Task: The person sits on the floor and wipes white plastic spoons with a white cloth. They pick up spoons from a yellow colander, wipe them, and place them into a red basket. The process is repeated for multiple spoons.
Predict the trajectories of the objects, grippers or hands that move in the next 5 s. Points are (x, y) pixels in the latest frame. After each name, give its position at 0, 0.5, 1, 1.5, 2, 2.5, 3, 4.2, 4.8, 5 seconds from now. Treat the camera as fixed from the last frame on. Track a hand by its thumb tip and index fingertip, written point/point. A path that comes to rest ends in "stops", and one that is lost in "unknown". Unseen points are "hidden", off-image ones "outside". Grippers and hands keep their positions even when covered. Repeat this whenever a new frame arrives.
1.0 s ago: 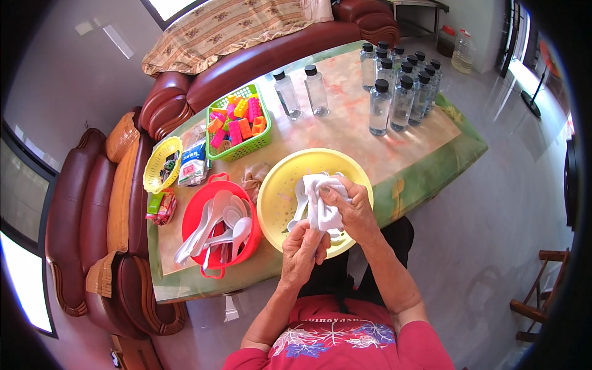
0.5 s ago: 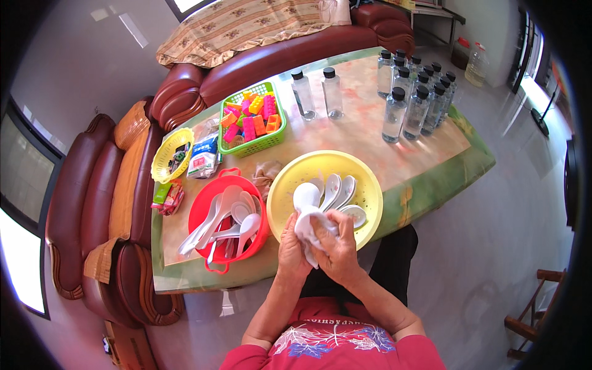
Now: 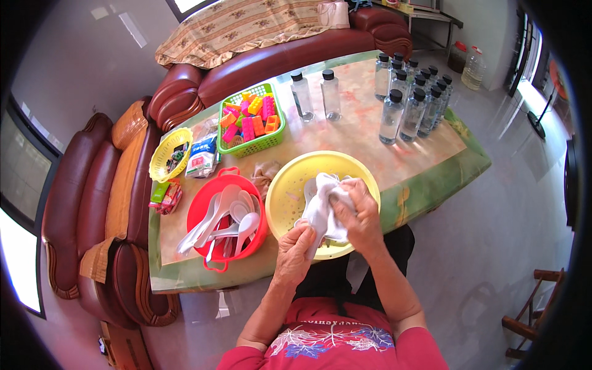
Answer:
white cloth: (325, 207) (317, 225) (307, 237) (326, 264) (336, 263) (343, 257) (350, 257) (338, 189) (337, 185) (323, 204)
white plastic soup spoon: (308, 199) (311, 196) (304, 204) (271, 208) (233, 212) (240, 210) stops
white plastic soup spoon: (310, 191) (310, 191) (310, 191) (310, 191) (310, 191) (310, 191) (314, 192) (332, 206) (330, 208) (320, 222)
left hand: (306, 229)/(314, 222) (300, 215)/(308, 201) (285, 215)/(308, 206) (262, 212)/(274, 204) (237, 224)/(225, 206) (289, 213)/(276, 199) (303, 210)/(294, 210) (325, 225)/(331, 214) (324, 233)/(329, 218) (319, 232)/(326, 222)
right hand: (332, 205)/(332, 191) (318, 224)/(318, 211) (311, 243)/(307, 220) (332, 270)/(327, 255) (340, 268)/(335, 252) (347, 263)/(345, 247) (354, 261)/(353, 247) (336, 206)/(339, 192) (332, 195)/(339, 187) (326, 216)/(327, 203)

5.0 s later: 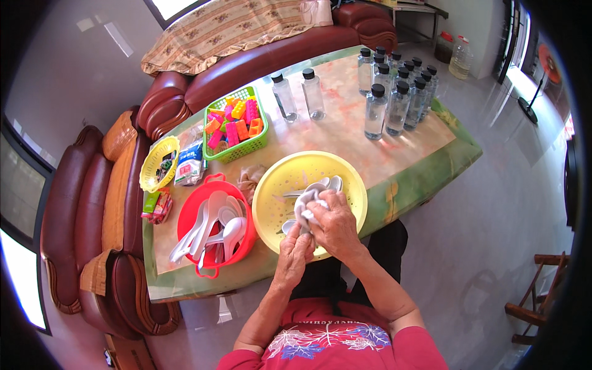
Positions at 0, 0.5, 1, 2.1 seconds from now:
white cloth: (309, 205) (314, 200) (328, 208) (320, 212)
left hand: (307, 233)/(314, 222) (309, 239)/(312, 220) (318, 238)/(317, 216) (315, 232)/(324, 235)
right hand: (313, 217)/(313, 204) (324, 206)/(322, 192) (327, 201)/(323, 192) (330, 196)/(310, 196)

